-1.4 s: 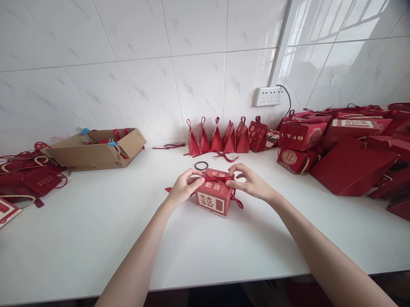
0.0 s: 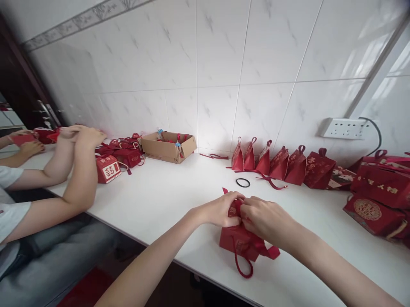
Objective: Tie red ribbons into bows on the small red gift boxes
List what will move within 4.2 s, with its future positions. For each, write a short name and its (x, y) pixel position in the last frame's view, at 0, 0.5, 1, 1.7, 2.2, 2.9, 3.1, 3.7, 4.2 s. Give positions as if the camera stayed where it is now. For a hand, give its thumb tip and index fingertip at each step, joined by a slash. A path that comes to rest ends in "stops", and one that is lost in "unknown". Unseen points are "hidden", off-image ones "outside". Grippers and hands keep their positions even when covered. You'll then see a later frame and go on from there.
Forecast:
red gift box with rope handles: (240, 234) (218, 245) (219, 246) (220, 246) (221, 251) stops
red satin ribbon: (253, 237) (230, 237) (229, 237) (229, 234) (233, 235) (234, 216) (233, 215) (234, 217) (239, 214)
left hand: (239, 221)/(248, 202) (219, 226)/(218, 220) (218, 221)/(217, 229) (222, 220)/(222, 221) (220, 217)/(221, 218) (219, 209)/(221, 213) (216, 199)/(219, 203) (203, 164)/(201, 163) (206, 156)/(205, 160)
right hand: (251, 214)/(252, 223) (228, 227)/(225, 226) (230, 221)/(228, 224) (229, 220)/(228, 222) (236, 225)/(235, 226) (251, 210)/(256, 218) (255, 215)/(260, 220) (272, 197)/(264, 191) (282, 198)/(266, 182)

